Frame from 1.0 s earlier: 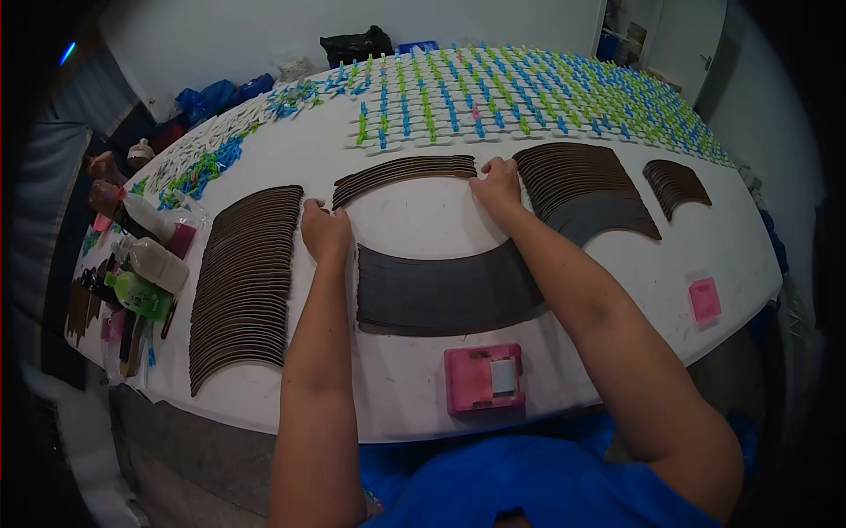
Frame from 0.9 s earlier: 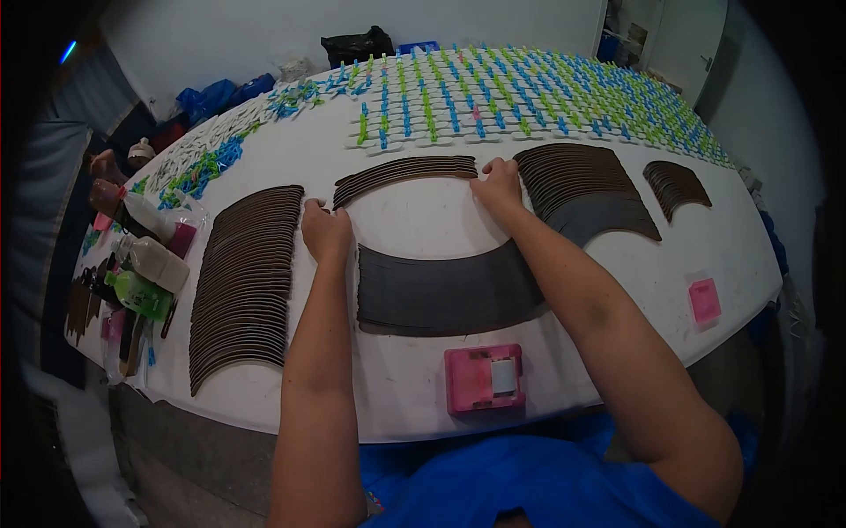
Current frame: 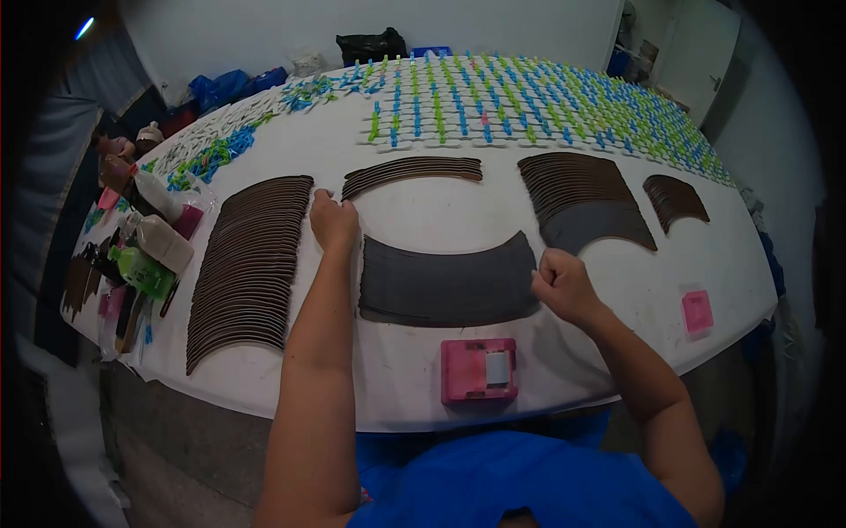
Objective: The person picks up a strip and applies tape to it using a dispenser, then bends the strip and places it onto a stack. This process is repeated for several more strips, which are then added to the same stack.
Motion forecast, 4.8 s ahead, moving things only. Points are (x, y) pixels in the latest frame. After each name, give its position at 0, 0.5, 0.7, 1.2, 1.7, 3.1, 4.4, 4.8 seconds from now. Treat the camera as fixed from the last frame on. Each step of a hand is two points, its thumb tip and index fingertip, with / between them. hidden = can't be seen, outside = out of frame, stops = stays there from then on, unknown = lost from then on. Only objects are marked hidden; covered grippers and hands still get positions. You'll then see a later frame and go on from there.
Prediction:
thin curved brown strip: hidden hidden (471, 327) (470, 323) (380, 336) (380, 307) (520, 356) (544, 353)
left hand: (344, 203)/(331, 197) (377, 255)/(366, 246) (407, 305)/(403, 298) (459, 339)/(457, 327) (474, 350)/(477, 344) (451, 355)/(467, 353) (467, 367)/(484, 362) (475, 366)/(490, 363)
right hand: (536, 277)/(549, 279) (532, 313)/(536, 310) (536, 313)/(539, 312) (534, 309)/(537, 308) (524, 347)/(528, 337) (502, 359)/(497, 352) (614, 348)/(608, 346) (640, 341)/(637, 338)

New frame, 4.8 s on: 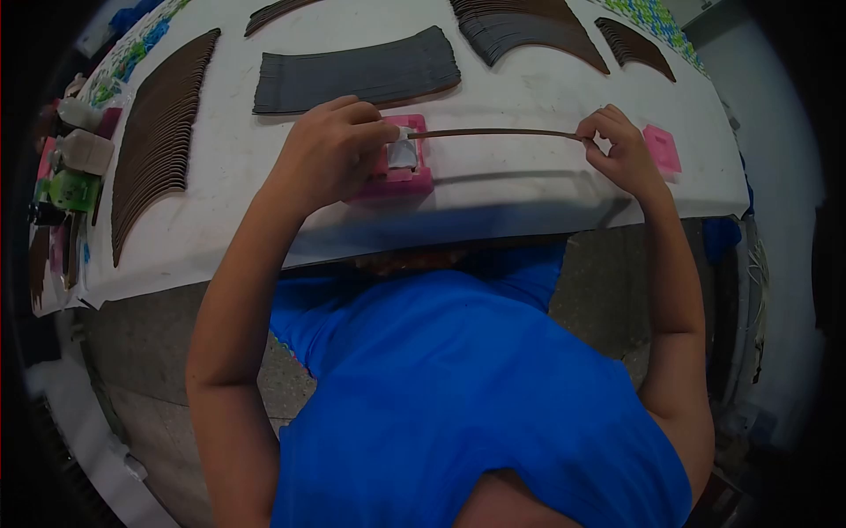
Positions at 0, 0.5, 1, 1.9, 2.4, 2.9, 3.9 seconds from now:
thin curved brown strip: (463, 132) (522, 77) (491, 65) (364, 1) outside (321, 2) (314, 2)
left hand: (371, 144)/(388, 137) (417, 129)/(427, 119) (357, 98)/(356, 79) (237, 97)/(230, 78) (227, 50)/(223, 41) (250, 41)/(243, 34) (247, 40)/(229, 38)
right hand: (593, 143)/(589, 137) (657, 51)/(651, 41) (628, 60)/(620, 56) (503, 19)/(504, 11) outside outside (388, 7)/(393, 2)

